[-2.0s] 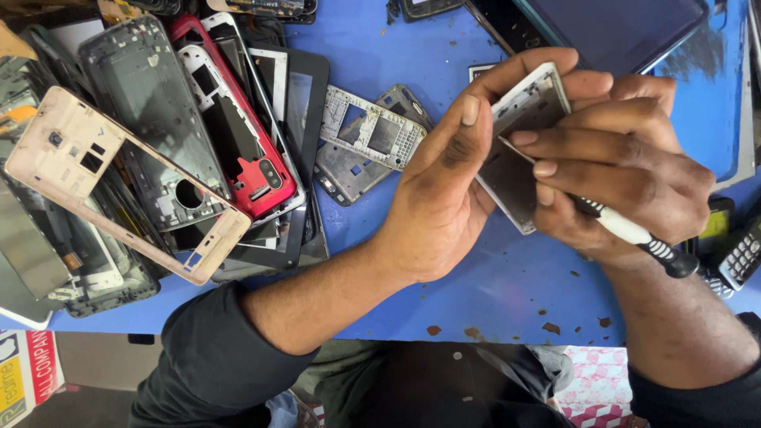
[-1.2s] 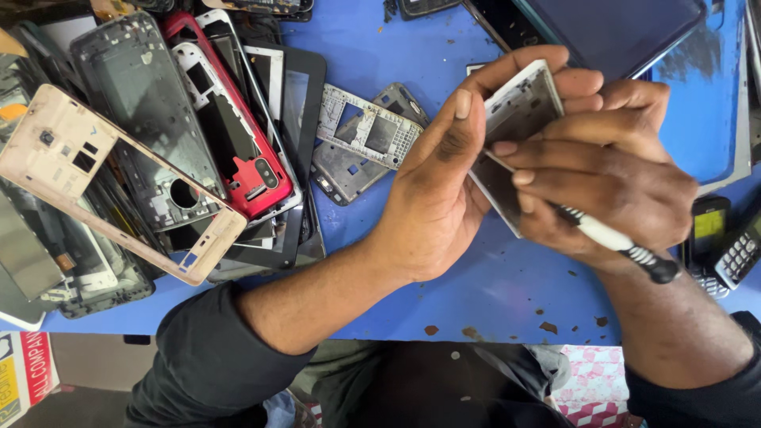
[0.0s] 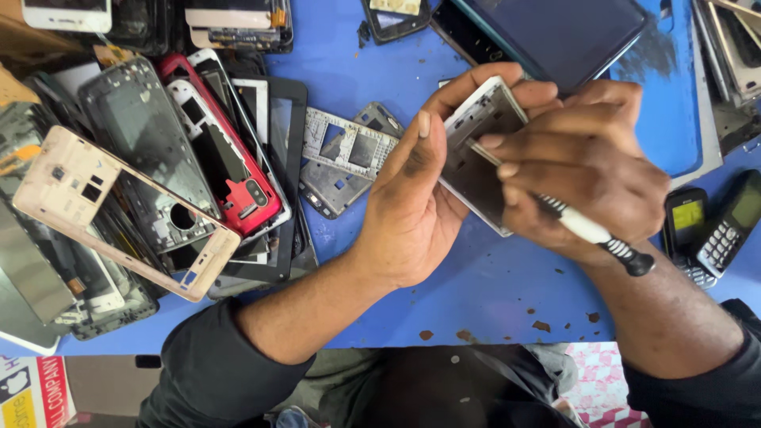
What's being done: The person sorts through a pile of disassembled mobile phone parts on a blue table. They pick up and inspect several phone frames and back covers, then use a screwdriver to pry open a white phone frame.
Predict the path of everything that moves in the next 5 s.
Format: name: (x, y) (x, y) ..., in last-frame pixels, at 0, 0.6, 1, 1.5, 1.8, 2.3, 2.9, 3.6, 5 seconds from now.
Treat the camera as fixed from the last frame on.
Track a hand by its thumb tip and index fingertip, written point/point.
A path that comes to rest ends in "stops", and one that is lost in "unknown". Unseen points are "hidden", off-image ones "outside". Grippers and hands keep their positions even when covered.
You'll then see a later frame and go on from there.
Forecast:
black and white screwdriver: (564, 213) (545, 226) (554, 220) (550, 225) (576, 204) (558, 215) (551, 219) (558, 218) (555, 212)
left hand: (417, 115)/(498, 95) (429, 113)/(502, 95) (424, 118)/(501, 102) (422, 116)/(504, 99) (425, 115)/(504, 98) (421, 113)/(502, 98) (424, 113)/(500, 98) (428, 113)/(505, 101) (439, 111)/(502, 92)
right hand: (497, 177)/(516, 177) (486, 186)/(504, 190) (491, 186)/(506, 187) (480, 197)/(497, 190) (503, 172)/(522, 171) (492, 176)/(511, 180) (488, 175)/(504, 179) (488, 191)/(504, 183) (493, 176)/(505, 177)

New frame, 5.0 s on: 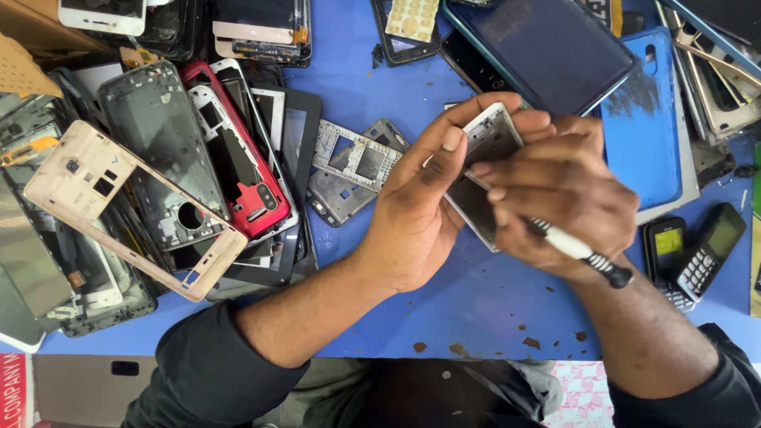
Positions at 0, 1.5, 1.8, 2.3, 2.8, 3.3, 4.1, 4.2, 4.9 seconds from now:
white phone frame: (485, 174) (494, 165) (489, 160) (491, 163) (491, 165) (480, 160) (391, 156) (384, 163) (385, 155)
black and white screwdriver: (549, 232) (560, 229) (538, 239) (540, 237) (546, 235) (540, 235) (469, 223) (481, 210) (473, 223)
left hand: (447, 131)/(505, 118) (442, 133)/(501, 120) (439, 136)/(495, 124) (443, 136)/(498, 124) (440, 140)/(498, 124) (428, 148)/(478, 127) (374, 134)/(406, 126) (364, 136)/(398, 128) (353, 134)/(387, 124)
right hand: (493, 195)/(504, 197) (498, 189)/(513, 188) (478, 203)/(492, 201) (483, 207)/(501, 204) (490, 199)/(507, 203) (488, 193)/(497, 196) (452, 209)/(458, 185) (457, 196)/(461, 170) (453, 204)/(461, 191)

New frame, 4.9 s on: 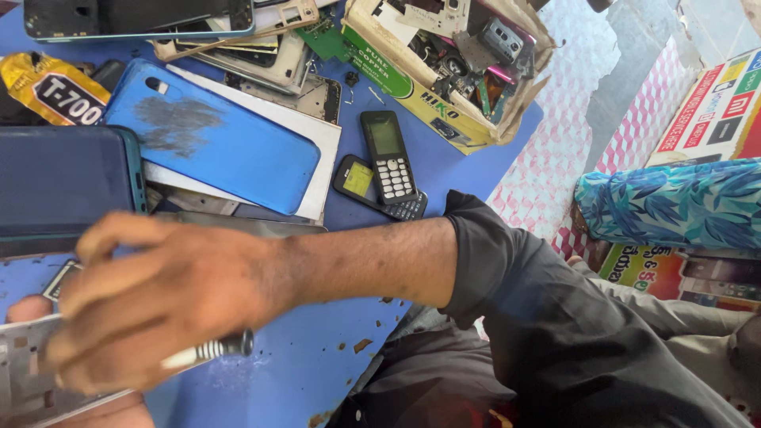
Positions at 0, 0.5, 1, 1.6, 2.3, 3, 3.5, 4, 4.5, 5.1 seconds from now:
white phone frame: (48, 371) (39, 371) (62, 360) (19, 363) (31, 365) (25, 371) (22, 379) (20, 380) (28, 380) (30, 370)
black and white screwdriver: (155, 364) (163, 380) (158, 337) (183, 302) (213, 292) (206, 294) (200, 296) (198, 303) (197, 314) (203, 324)
left hand: outside/(11, 349) outside outside outside/(9, 301) outside/(20, 294) outside/(20, 294) outside/(16, 308) outside/(8, 303) outside/(21, 300) outside/(22, 299)
right hand: (113, 376)/(82, 377) (140, 385)/(91, 386) (135, 332)/(93, 335) (116, 297)/(111, 291) (152, 299)/(157, 279) (147, 303)/(147, 285) (148, 313)/(146, 286) (149, 321)/(147, 294) (145, 324)/(140, 303) (155, 338)/(142, 329)

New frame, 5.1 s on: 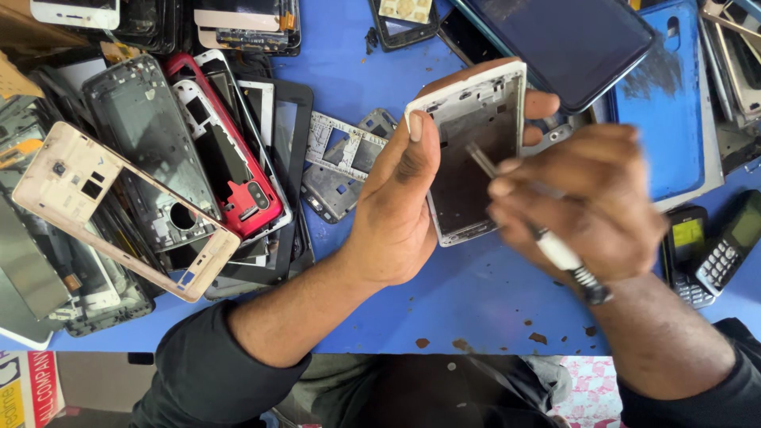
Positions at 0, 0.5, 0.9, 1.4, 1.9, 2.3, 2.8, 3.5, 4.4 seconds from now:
white phone frame: (468, 155) (473, 151) (483, 156) (480, 155) (479, 163) (482, 165) (481, 167) (474, 171) (474, 169)
black and white screwdriver: (541, 232) (527, 241) (590, 211) (563, 223) (577, 217) (574, 225) (572, 225) (565, 230) (562, 226)
left hand: (413, 121)/(494, 105) (415, 118)/(497, 98) (431, 128)/(499, 109) (427, 120)/(502, 101) (424, 129)/(501, 104) (420, 135)/(502, 105) (416, 144)/(503, 109) (411, 143)/(497, 116) (409, 148)/(492, 117)
right hand: (483, 202)/(505, 193) (483, 219)/(491, 210) (492, 208)/(504, 199) (518, 192)/(533, 182) (524, 188)/(547, 170) (515, 199)/(541, 181) (514, 197)/(539, 186) (506, 195)/(530, 184) (504, 186)/(528, 178)

